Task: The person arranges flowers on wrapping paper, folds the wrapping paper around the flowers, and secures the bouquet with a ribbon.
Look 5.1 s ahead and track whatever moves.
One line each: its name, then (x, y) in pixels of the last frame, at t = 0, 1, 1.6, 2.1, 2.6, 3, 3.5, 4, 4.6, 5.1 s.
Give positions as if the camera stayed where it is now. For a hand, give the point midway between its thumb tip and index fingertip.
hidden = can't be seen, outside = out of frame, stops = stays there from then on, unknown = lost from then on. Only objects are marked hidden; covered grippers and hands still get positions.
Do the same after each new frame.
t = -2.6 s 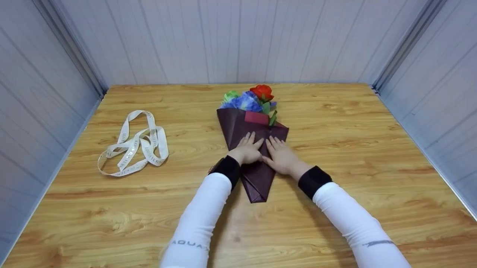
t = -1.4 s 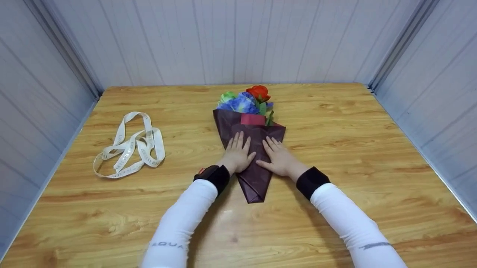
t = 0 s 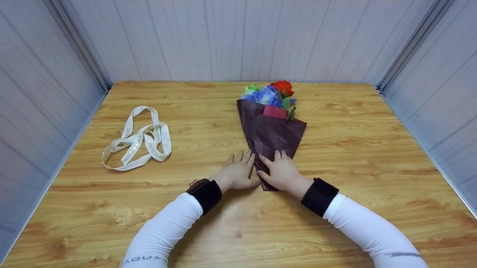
flower bouquet wrapped in maroon paper: (272, 130) (288, 126) (301, 121) (304, 118) stops
white printed ribbon: (140, 138) (140, 138) (140, 138) (140, 138) (140, 138) (139, 139) (140, 141) (165, 157) (193, 166) (199, 174)
right hand: (256, 162) (270, 154) (285, 147) (290, 141) (292, 139) (291, 136) (287, 142) (281, 147) (288, 153) (289, 150)

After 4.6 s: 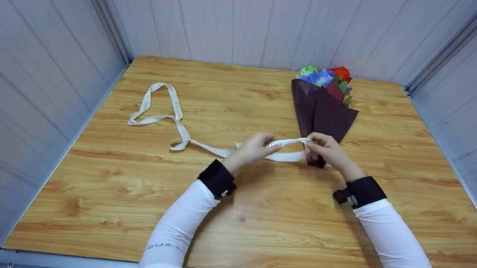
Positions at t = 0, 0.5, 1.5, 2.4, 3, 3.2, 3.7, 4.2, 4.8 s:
white printed ribbon: (205, 147) (210, 155) (227, 138) (255, 156) (260, 146) (261, 144) (268, 149) (267, 157) (264, 153)
left hand: (278, 146) (256, 145) (223, 138) (267, 153) (233, 145) (223, 142) (218, 147) stops
right hand: (302, 145) (303, 143) (322, 136) (285, 160) (310, 145) (320, 143) (336, 149) (338, 144) (315, 157)

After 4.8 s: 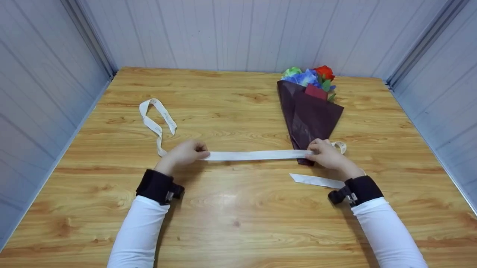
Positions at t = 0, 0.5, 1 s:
right hand: (305, 155) (323, 154) (322, 141)

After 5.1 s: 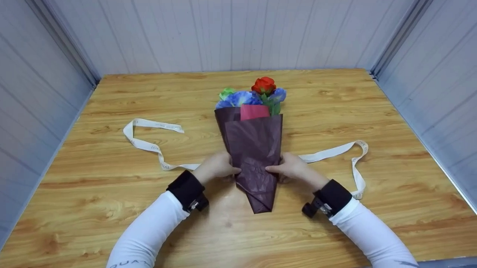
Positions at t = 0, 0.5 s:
left hand: (234, 171) (222, 162)

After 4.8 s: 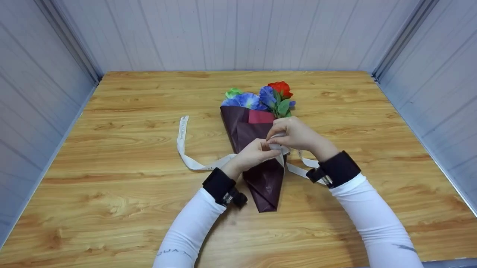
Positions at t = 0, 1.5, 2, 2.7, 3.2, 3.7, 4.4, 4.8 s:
left hand: (274, 154) (278, 153) (275, 144) (268, 159) (267, 160) (263, 147) (258, 139) (259, 139)
right hand: (265, 141) (266, 146) (271, 147) (279, 149) (278, 147) (279, 136) (286, 137) (291, 131)

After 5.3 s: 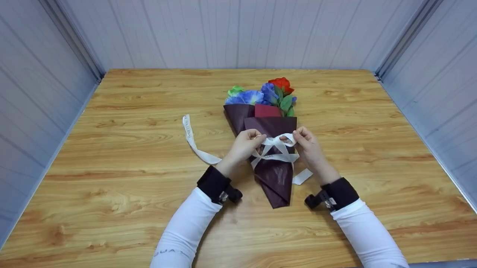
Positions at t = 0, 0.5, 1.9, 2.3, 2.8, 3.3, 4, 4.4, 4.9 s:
left hand: (261, 138) (262, 139) (257, 136) (255, 134) (248, 130) (237, 132) (223, 129) (219, 129) (223, 137)
right hand: (291, 134) (284, 151) (300, 140) (330, 125) (305, 132) (312, 163) (315, 142) (335, 137) (318, 139)

